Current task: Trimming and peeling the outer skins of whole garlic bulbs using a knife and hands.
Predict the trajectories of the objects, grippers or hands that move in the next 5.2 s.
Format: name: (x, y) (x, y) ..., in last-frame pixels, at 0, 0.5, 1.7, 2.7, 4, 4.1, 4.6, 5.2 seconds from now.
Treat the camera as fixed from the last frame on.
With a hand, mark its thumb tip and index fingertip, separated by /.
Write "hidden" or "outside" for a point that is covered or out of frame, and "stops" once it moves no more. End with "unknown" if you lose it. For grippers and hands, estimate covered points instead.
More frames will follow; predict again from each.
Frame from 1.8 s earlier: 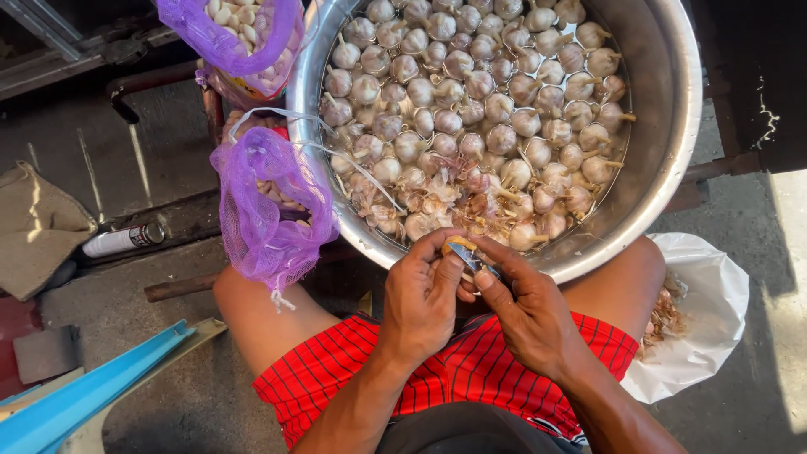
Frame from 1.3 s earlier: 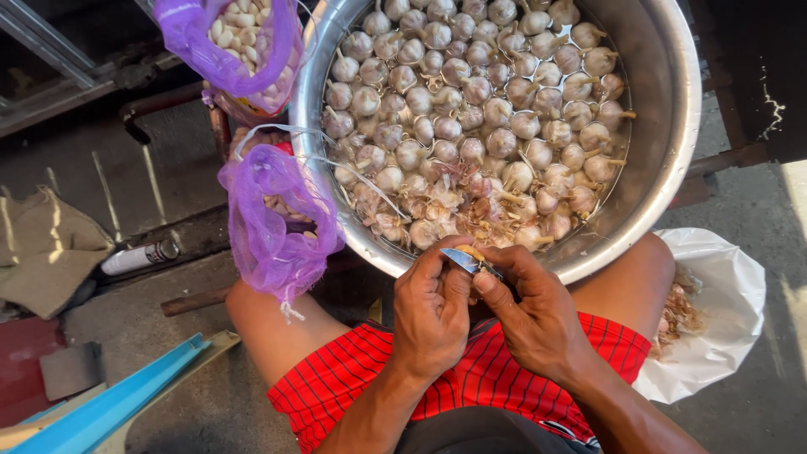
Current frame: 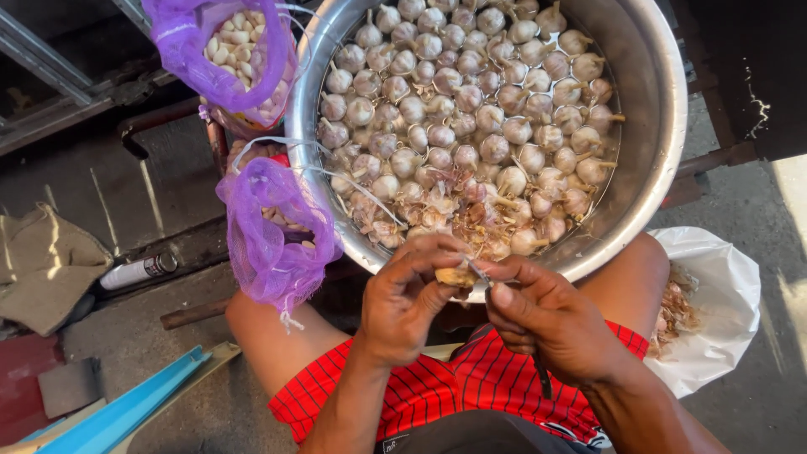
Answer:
small dark-handled knife: (517, 328) (531, 337) (528, 328) (528, 287) (517, 286) (516, 286) (515, 288) (524, 282)
garlic clove piece: (455, 276) (465, 282) (485, 298) (487, 269) (481, 262) (481, 264) (476, 274) (478, 275)
left hand: (453, 284)/(459, 261) (476, 300)/(465, 266) (477, 277)/(487, 286) (431, 247)/(436, 252) (468, 264)/(474, 264) (465, 259)/(473, 263) (467, 266)/(470, 269) (491, 298)/(478, 254)
right hand: (497, 295)/(486, 282) (510, 263)/(497, 251) (492, 307)/(511, 270) (489, 277)/(491, 262) (483, 253)/(493, 259) (486, 255)/(493, 260) (482, 264)/(485, 264) (491, 271)/(488, 261)

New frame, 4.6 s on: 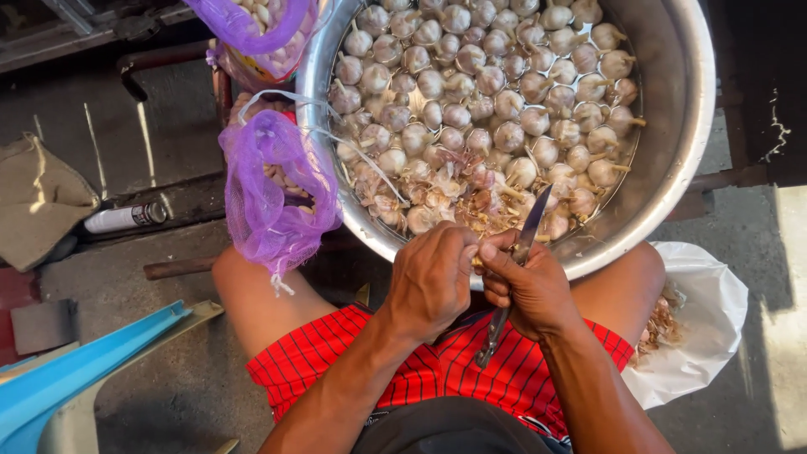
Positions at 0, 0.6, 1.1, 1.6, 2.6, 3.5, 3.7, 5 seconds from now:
small dark-handled knife: (514, 275) (526, 271) (526, 276) (536, 274) (530, 270) (537, 267) (532, 273) (552, 276)
garlic clove piece: (478, 256) (481, 257) (487, 258) (492, 253) (475, 255) (482, 261) (481, 264) (509, 249)
left hand: (472, 245)/(474, 249) (493, 280)/(486, 233) (459, 260)/(478, 259) (479, 252)/(478, 256) (446, 239)/(462, 223) (451, 259)/(477, 240) (468, 253)/(473, 254) (458, 243)/(462, 250)
right hand: (484, 247)/(487, 248) (494, 255)/(491, 245) (499, 257)/(487, 237) (502, 255)/(498, 238) (488, 262)/(495, 239) (498, 263)/(508, 239) (493, 269)/(503, 246) (513, 263)/(510, 234)

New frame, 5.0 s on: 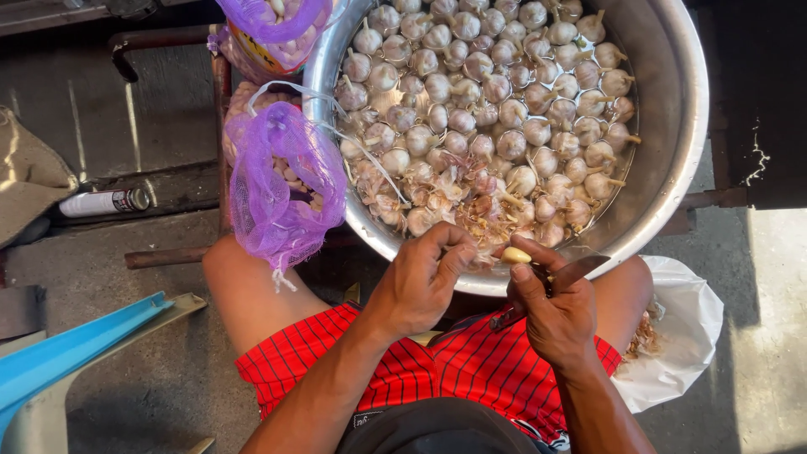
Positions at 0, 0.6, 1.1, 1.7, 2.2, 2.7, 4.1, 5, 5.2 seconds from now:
small dark-handled knife: (557, 282) (557, 310) (559, 324) (561, 309) (569, 296) (576, 291) (550, 260) (504, 310) (495, 320)
garlic clove piece: (516, 255) (499, 276) (498, 270) (503, 273) (499, 266) (499, 259) (490, 238) hidden hidden
garlic clove: hidden hidden hidden hidden hidden hidden hidden (466, 250) (484, 251)
left hand: (470, 246)/(472, 253) (506, 301)/(501, 258) (481, 282)/(493, 280) (500, 279)/(501, 265) (457, 243)/(460, 246) (477, 270)/(489, 262) (432, 236)/(437, 238) (460, 218)/(482, 212) (469, 225)/(477, 213)
right hand: (519, 268)/(517, 240) (507, 298)/(511, 283) (500, 289)/(514, 279) (496, 290)/(518, 270) (500, 284)/(516, 268) (508, 273)/(524, 262) (502, 247)/(514, 236) (453, 263)/(469, 240) (478, 256)/(482, 246)

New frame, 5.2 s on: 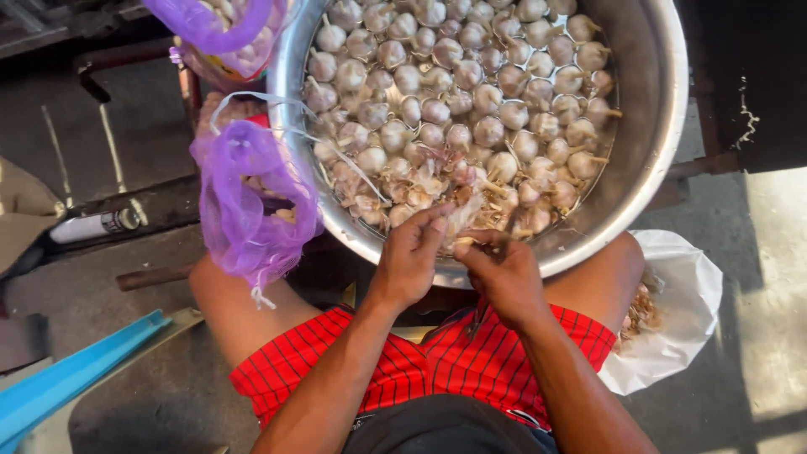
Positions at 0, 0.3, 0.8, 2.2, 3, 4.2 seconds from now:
small dark-handled knife: (479, 313) (508, 276) (506, 274) (512, 284) stops
garlic clove: (463, 243) (470, 246) (471, 248) (478, 261) stops
left hand: (444, 219)/(452, 205) (432, 226)/(435, 214) (459, 246)/(465, 246) (460, 257)/(454, 264) (458, 253)/(454, 269) (459, 260)/(462, 255)
right hand: (457, 249)/(460, 239) (481, 241)/(482, 237) (484, 243)/(483, 243) (483, 262)/(488, 250) (488, 261)/(493, 251) (488, 266)/(482, 242)

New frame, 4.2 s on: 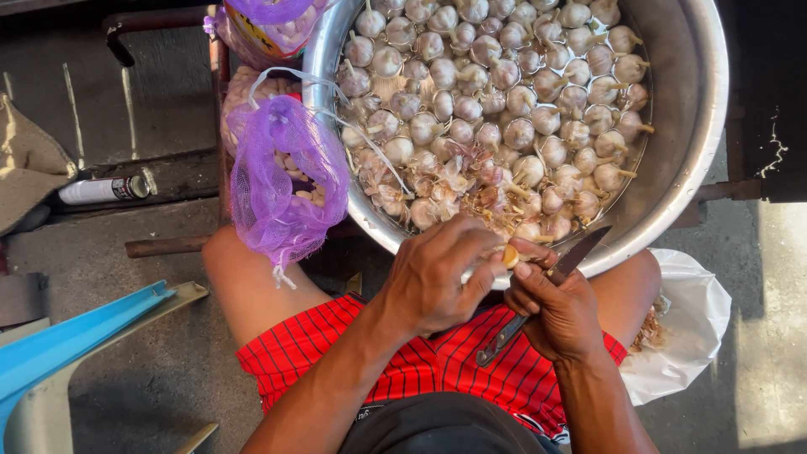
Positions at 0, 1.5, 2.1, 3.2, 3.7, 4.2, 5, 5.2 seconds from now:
small dark-handled knife: (542, 293) (545, 291) (532, 285) (560, 293) (559, 293) (570, 294) (578, 292) (558, 297)
garlic clove: (509, 256) (509, 263) (505, 253) (465, 204) (443, 218) (512, 254) (536, 262) (518, 267)
left hand: (496, 257)/(497, 253) (498, 253)/(494, 265) (494, 239)/(494, 249) (467, 211)/(477, 197) (441, 225)/(446, 207) (521, 258)/(520, 239) (403, 211)/(434, 175) (412, 210)/(420, 199)
right hand: (516, 268)/(512, 243) (521, 266)/(519, 251) (507, 259)/(505, 240) (553, 255)/(541, 241) (536, 267)/(528, 248) (519, 270)/(525, 256) (539, 268)/(545, 255) (518, 275)/(525, 261)

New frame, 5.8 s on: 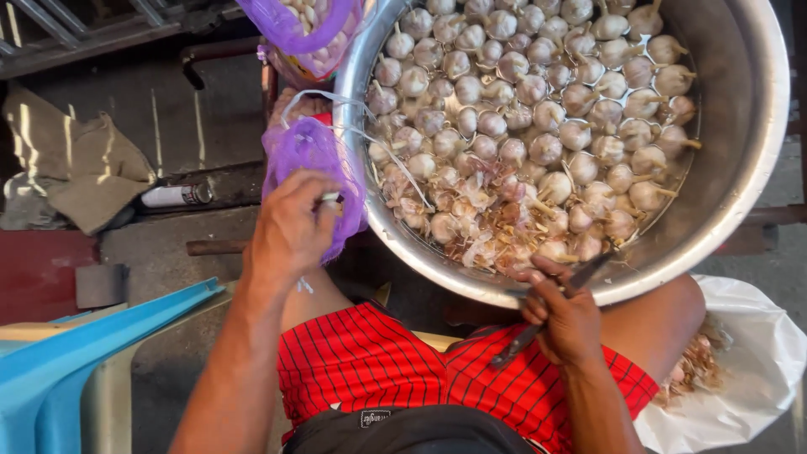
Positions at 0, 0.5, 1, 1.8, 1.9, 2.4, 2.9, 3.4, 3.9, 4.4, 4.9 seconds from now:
small dark-handled knife: (552, 305) (572, 308) (563, 309) (550, 253) (555, 259) (562, 252) (580, 291) (586, 296) (593, 296) stops
whole garlic bulb: (552, 251) (552, 251) (552, 251) (533, 211) (540, 214) (544, 214) (564, 247) (562, 253) (560, 254) stops
clump of loose garlic skins: (485, 217) (485, 217) (485, 217) (484, 222) (487, 223) (486, 224) (492, 207) (486, 225) (487, 231) (466, 222) (452, 165)
left hand: (334, 202)/(343, 190) (303, 171)/(299, 178) (446, 246)/(448, 213) (449, 243)/(456, 217) (449, 227)/(457, 197) (456, 204)/(464, 195) (499, 270)/(505, 206) (460, 241)/(475, 222) (496, 256)/(505, 235) (465, 240)/(465, 217) (462, 178)/(463, 158)
right hand: (533, 276)/(534, 256) (555, 279)/(553, 259) (548, 275)/(544, 257) (519, 232)/(528, 211) (521, 233)/(533, 207) (526, 230)/(541, 210) (553, 260)/(565, 243) (566, 262)/(575, 251) (575, 267)/(580, 251) stops

